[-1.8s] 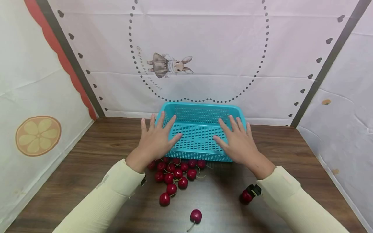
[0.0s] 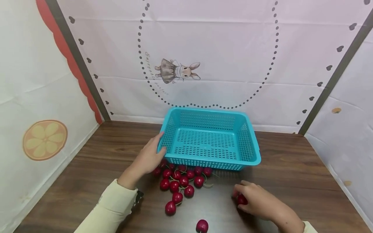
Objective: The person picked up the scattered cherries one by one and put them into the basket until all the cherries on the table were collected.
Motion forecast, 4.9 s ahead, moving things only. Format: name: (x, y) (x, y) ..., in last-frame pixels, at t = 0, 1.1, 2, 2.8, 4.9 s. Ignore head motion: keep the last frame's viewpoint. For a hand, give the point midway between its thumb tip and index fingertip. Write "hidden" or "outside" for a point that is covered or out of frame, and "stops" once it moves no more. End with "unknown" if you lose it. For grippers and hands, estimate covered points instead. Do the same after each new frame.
dark red cherry: (242, 199) (230, 152) (228, 159) (235, 163) (235, 163)
dark red cherry: hidden (154, 148) (154, 148) (154, 148) (180, 135)
left hand: (158, 139) (158, 144) (159, 145) (159, 144) (175, 136)
right hand: (228, 202) (218, 153) (216, 160) (261, 143) unknown

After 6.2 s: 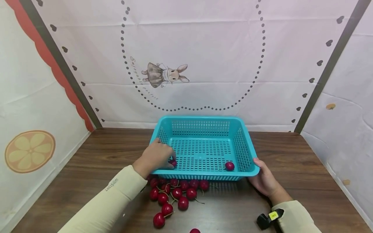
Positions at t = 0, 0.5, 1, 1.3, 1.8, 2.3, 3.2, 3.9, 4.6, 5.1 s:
dark red cherry: (143, 171) (143, 171) (143, 171) (143, 171) (142, 169) (141, 167) (130, 150) (162, 134) (173, 146) (172, 153)
left hand: (168, 164) (171, 156) (150, 132) (133, 143) (142, 160) (143, 164) (127, 147) (159, 135) (170, 147) (168, 154)

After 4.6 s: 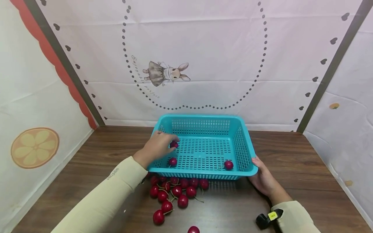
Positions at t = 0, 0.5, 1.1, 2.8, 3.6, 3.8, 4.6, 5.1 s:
dark red cherry: (174, 144) (172, 151) (172, 153) (169, 154) stops
dark red cherry: (146, 175) (146, 175) (146, 175) (146, 175) (144, 171) (144, 170) (140, 144) (165, 141)
left hand: (171, 146) (169, 152) (169, 152) (135, 154) (142, 169) (141, 169) (138, 144) (162, 141)

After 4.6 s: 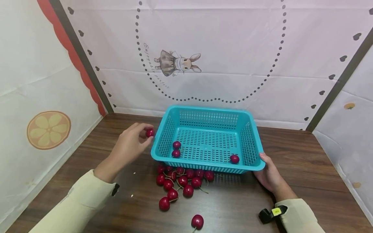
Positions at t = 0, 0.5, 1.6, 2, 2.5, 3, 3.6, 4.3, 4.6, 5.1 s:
dark red cherry: (150, 133) (174, 132) (180, 145) (179, 146) stops
left hand: (147, 134) (170, 132) (175, 146) (175, 147) (175, 146) (175, 146) (174, 147) (176, 135) (159, 123) (150, 150)

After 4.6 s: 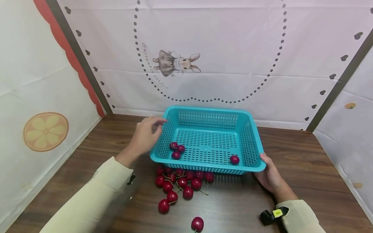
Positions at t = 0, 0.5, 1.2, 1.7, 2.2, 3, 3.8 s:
dark red cherry: hidden hidden hidden hidden (142, 149) (146, 129) (180, 136)
left hand: (158, 124) (149, 151) (160, 152) (152, 155) (139, 149) (143, 131) (176, 138)

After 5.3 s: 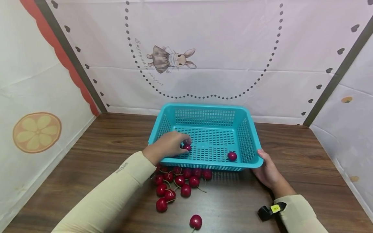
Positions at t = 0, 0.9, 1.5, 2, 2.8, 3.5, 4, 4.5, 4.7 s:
dark red cherry: (159, 168) (159, 168) (159, 168) (159, 168) (159, 168) (155, 167) (156, 167) (141, 160) (136, 152)
left hand: (183, 147) (183, 150) (183, 142) (158, 142) (146, 164) (153, 160) (150, 160) (136, 160) (131, 152)

